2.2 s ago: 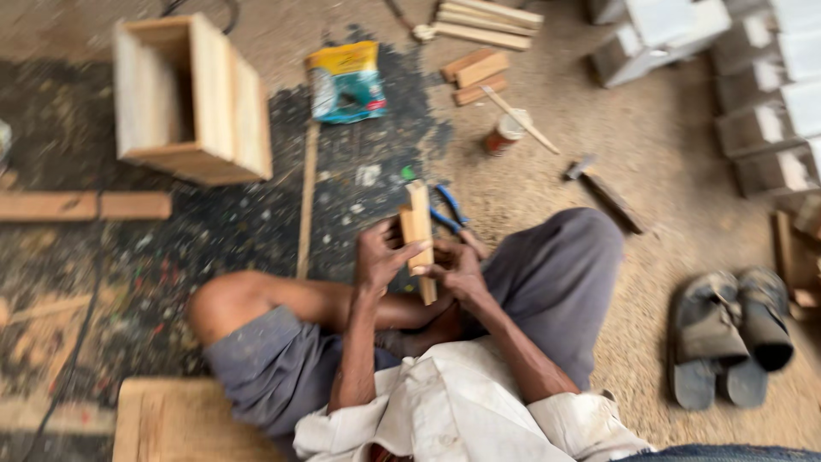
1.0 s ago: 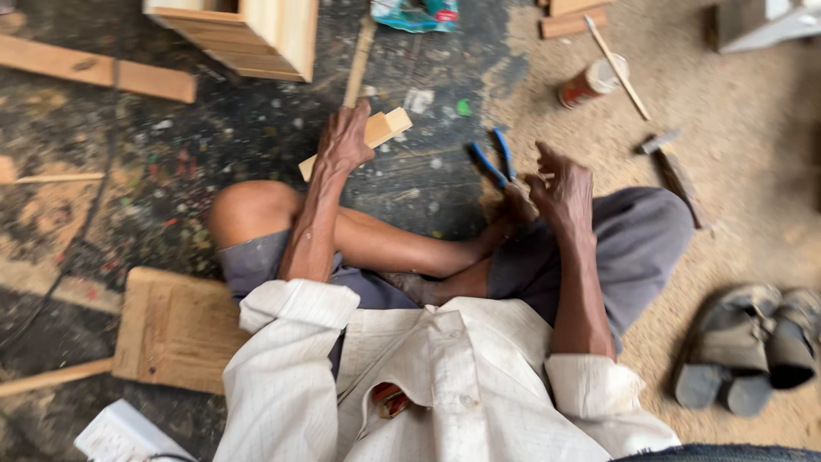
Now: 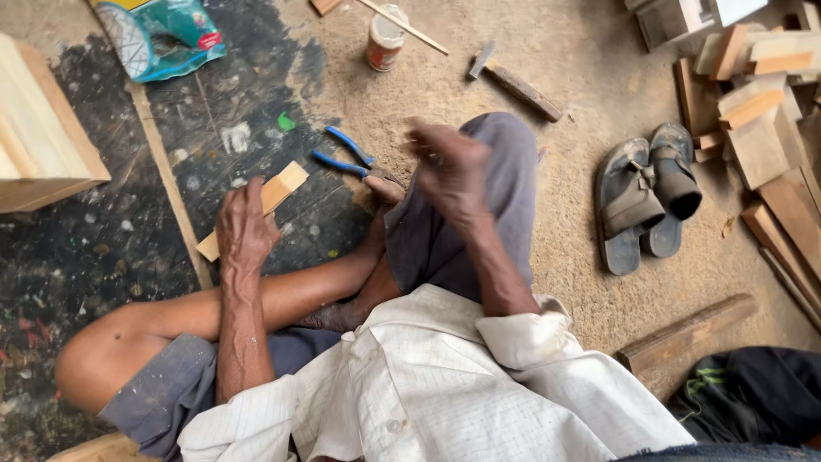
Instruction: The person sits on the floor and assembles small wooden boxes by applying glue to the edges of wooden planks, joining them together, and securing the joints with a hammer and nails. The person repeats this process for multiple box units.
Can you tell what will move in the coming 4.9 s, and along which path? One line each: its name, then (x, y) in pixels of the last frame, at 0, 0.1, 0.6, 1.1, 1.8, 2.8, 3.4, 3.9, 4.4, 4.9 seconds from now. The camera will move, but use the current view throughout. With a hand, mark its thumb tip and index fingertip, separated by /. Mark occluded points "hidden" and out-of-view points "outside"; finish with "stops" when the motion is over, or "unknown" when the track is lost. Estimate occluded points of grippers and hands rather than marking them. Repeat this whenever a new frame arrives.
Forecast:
long pale wooden plank: (254, 212) (253, 211) (272, 202) (270, 192) (257, 181) (234, 134) (248, 131) (251, 129) (249, 132) (250, 140)
short brown wooden piece: (271, 194) (267, 194) (262, 196) (256, 185) (239, 153) (223, 117) (229, 116) (232, 115) (229, 118) (231, 125)
clear pen with red cap: hidden hidden hidden (545, 127) (374, 163) (265, 98) (285, 95) (284, 97) (286, 96) (277, 110)
left hand: (264, 211)/(258, 180) (262, 211)/(255, 179) (269, 212)/(249, 176) (268, 204)/(258, 171) (276, 208)/(228, 140) (223, 146)/(214, 105) (241, 134)/(217, 98) (243, 133)/(220, 98) (239, 137)/(217, 104) (244, 144)/(218, 111)
right hand: (418, 142)/(412, 126) (517, 135)/(521, 121) (518, 167)/(519, 157) (547, 128)/(549, 115) (362, 162)/(361, 145) (261, 120)/(236, 91) (258, 95)/(255, 96) (257, 102)/(252, 101) (258, 99)/(257, 96) (253, 116)/(245, 112)

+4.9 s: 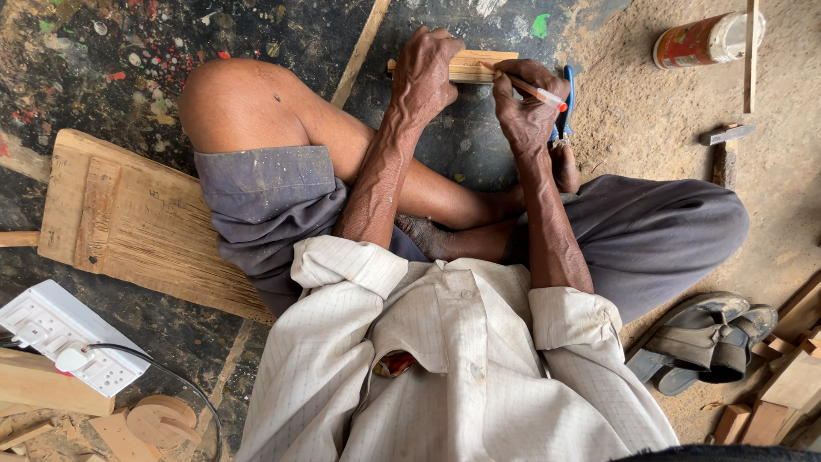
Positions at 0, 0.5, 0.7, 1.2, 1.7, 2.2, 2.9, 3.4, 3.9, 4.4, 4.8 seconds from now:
long pale wooden plank: (467, 78) (462, 85) (459, 88) (454, 96) (450, 100) (445, 102) (348, 18) (347, 32) (345, 41) (374, 66) (390, 70)
long tan wooden plank: hidden hidden hidden hidden hidden (432, 101) (331, 25) (324, 38) stops
short brown wooden piece: (475, 59) (469, 68) (468, 71) (460, 83) (455, 92) (452, 92) (348, 8) (337, 22) stops
clear pen with red cap: (523, 86) (520, 97) (515, 100) (525, 111) (519, 116) (652, 146) hidden hidden hidden hidden hidden
left hand: (457, 75)/(469, 29) (453, 79)/(463, 32) (450, 85)/(460, 46) (448, 86)/(462, 49) (449, 88)/(461, 51) (432, 74)/(450, 56) (380, 1)/outside (386, 22)/(391, 5) (388, 25)/outside (429, 67)/(437, 26) (429, 66)/(445, 41)
right hand: (500, 71)/(495, 58) (495, 77)/(490, 70) (491, 85)/(485, 74) (499, 90)/(494, 83) (494, 100)/(492, 89) (615, 113)/(618, 109) (594, 257)/(615, 249) (709, 243)/(734, 235) (538, 148)/(556, 114) (512, 136)/(523, 111) (513, 132)/(529, 110)

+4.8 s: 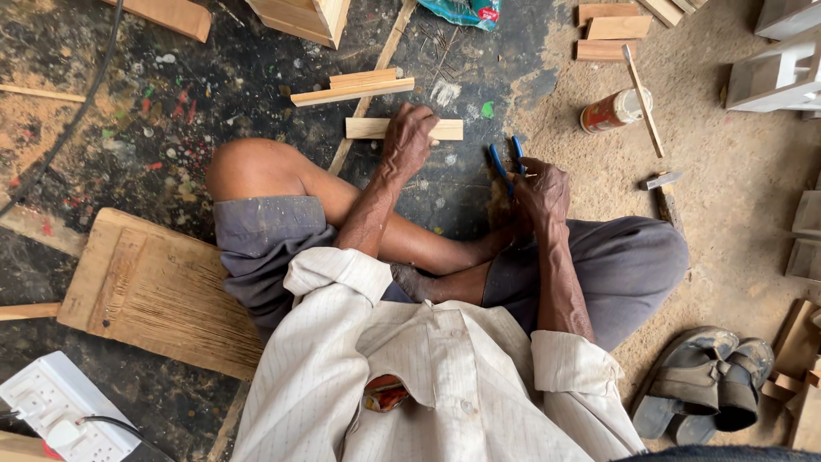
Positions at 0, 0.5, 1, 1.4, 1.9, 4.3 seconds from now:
hammer with wooden handle: (667, 208) (667, 208) (667, 208) (667, 208) (663, 219) (480, 166)
left hand: (435, 125)/(447, 104) (441, 57)/(454, 63) (454, 63)/(460, 52) (432, 80)/(453, 63) (474, 111)/(474, 112) (468, 117)/(475, 71)
right hand: (511, 171)/(522, 153) (516, 183)/(522, 167) (508, 187)/(520, 169) (616, 208)/(633, 189) (655, 222)/(664, 231) (478, 187)/(486, 154)

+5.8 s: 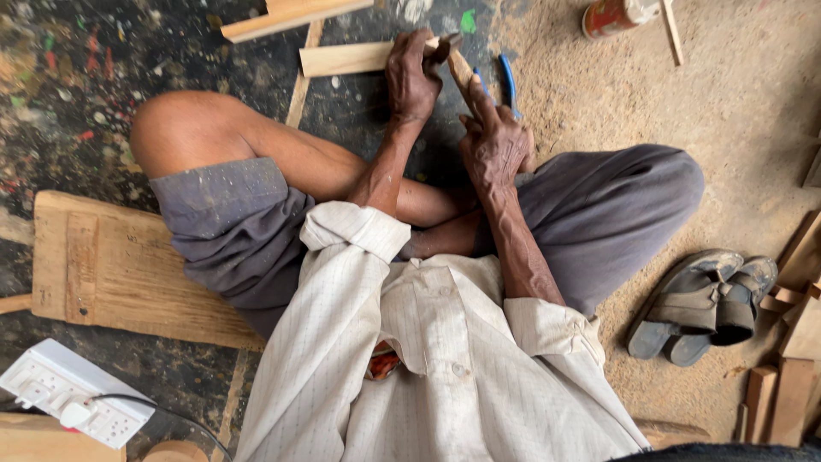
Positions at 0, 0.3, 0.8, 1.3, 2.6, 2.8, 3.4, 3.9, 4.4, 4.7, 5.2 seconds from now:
long pale wooden plank: (368, 58) (374, 57) (419, 54) (419, 54) (416, 54) (422, 54) (436, 49) stops
hammer with wooden handle: (467, 80) (479, 78) (515, 77) (450, 97) (441, 104) (443, 101) (449, 103) (447, 102) (446, 101) (438, 92) (413, 67)
left hand: (448, 24)/outside (448, 29)/outside outside outside (351, 34)/(347, 24) (356, 33)/(353, 25) (369, 14)/(369, 8) (372, 22)/(372, 17) (378, 34)/(376, 30) (377, 35)/(362, 1) (368, 27)/outside
right hand: (470, 111)/(473, 65) (472, 103)/(494, 60) (496, 103)/(530, 68) (447, 129)/(463, 91) (447, 130)/(451, 93) (447, 129)/(453, 93) (449, 127)/(458, 91) (452, 129)/(457, 93) (450, 130)/(457, 93) (440, 114)/(451, 62) (422, 93)/(418, 50)

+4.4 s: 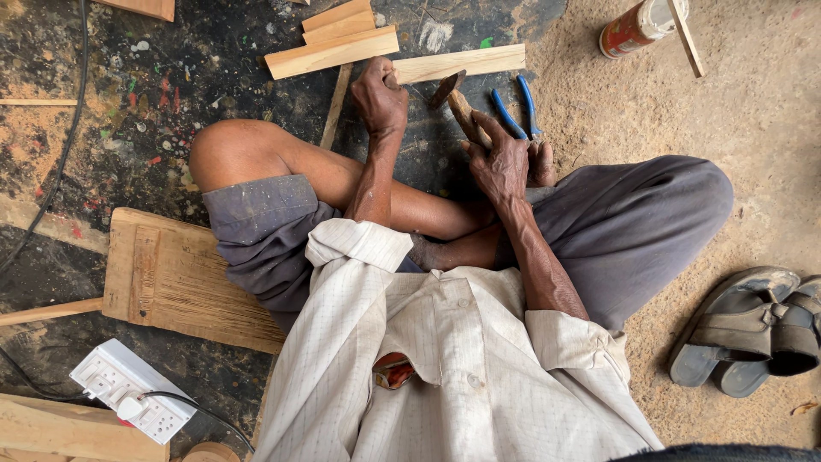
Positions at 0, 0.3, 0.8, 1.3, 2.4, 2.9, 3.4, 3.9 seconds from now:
hammer with wooden handle: (464, 115) (454, 106) (430, 84) (430, 91) (427, 84) (425, 88) (457, 86) (445, 96)
left hand: (399, 57)/(396, 53) (398, 58)/(383, 27) (386, 48)/(362, 5) (399, 51)/(368, 17) (386, 47)/(370, 26) (381, 28)/(360, 13) (400, 51)/(376, 17) (407, 52)/(389, 30)
right hand: (469, 142)/(475, 107) (457, 127)/(465, 77) (440, 108)/(435, 68) (439, 113)/(433, 76) (439, 110)/(431, 75) (439, 115)/(425, 74) (468, 109)/(472, 76) (444, 116)/(454, 80)

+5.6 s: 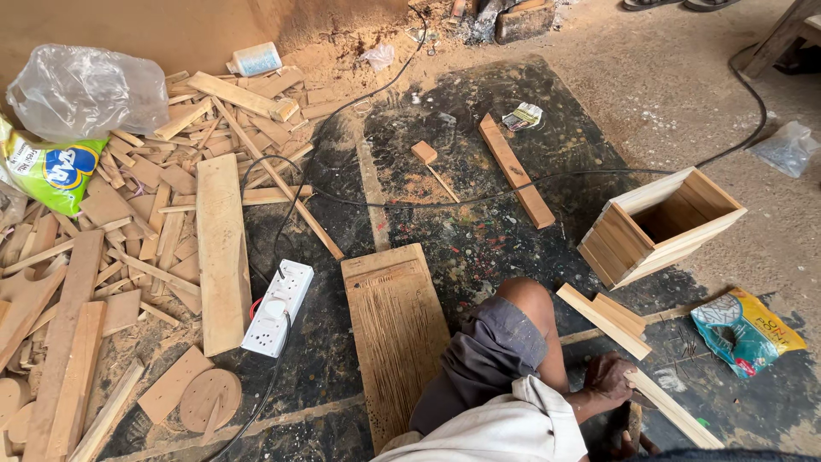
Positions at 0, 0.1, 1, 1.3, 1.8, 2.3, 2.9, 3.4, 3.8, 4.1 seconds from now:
long tan wooden plank: (603, 322) (603, 322) (603, 322) (603, 322) (593, 338) stops
short brown wooden piece: (617, 318) (617, 318) (617, 318) (622, 331) (622, 328) (656, 416) (678, 440) (670, 432) (671, 443) (677, 446)
hammer with wooden handle: hidden hidden (619, 441) (611, 439) (607, 441) outside stops
left hand: (650, 378)/(648, 367) (653, 377)/(649, 366) (630, 353)/(636, 342) (605, 326)/(613, 321) (611, 322)/(617, 321) (649, 403)/(655, 404) (668, 429)/(676, 422) (662, 437)/(675, 400) (666, 452)/(693, 430) (664, 454)/(699, 432)

